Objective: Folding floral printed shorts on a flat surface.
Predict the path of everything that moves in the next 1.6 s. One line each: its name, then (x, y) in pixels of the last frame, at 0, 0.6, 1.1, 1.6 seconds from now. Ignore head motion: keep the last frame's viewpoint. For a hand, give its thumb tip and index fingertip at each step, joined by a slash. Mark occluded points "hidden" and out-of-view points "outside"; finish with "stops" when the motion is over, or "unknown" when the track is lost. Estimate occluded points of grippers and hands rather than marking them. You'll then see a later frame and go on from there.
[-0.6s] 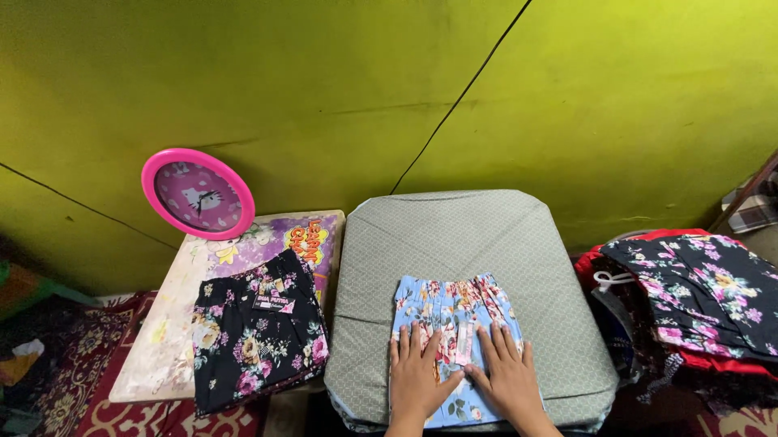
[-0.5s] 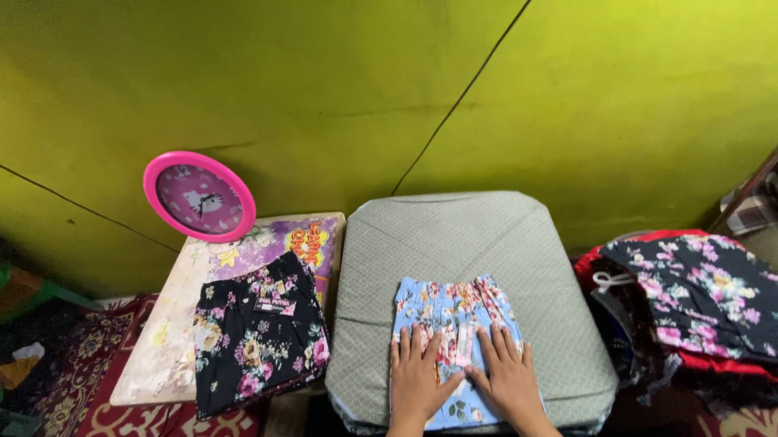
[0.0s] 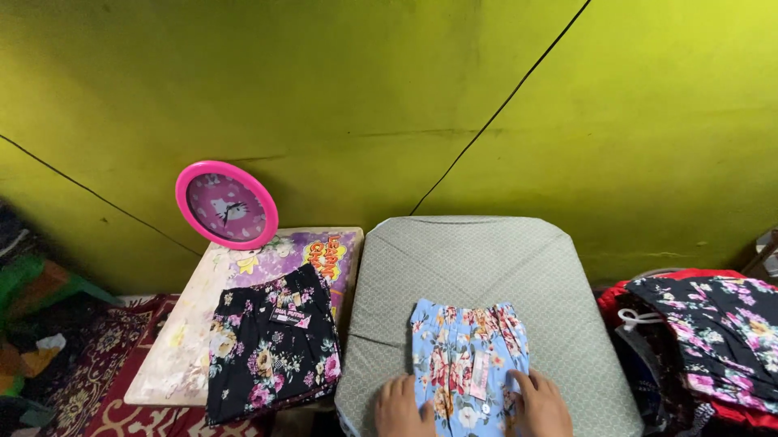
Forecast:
light blue floral shorts: (469, 369) (400, 341) (287, 337) (288, 336)
left hand: (434, 399)/(414, 377) (338, 350)/(348, 321) (262, 370)/(241, 336) (277, 385)/(253, 359)
right hand: (519, 395)/(511, 372) (448, 328)/(442, 305) (328, 365)/(320, 332) (313, 386)/(316, 344)

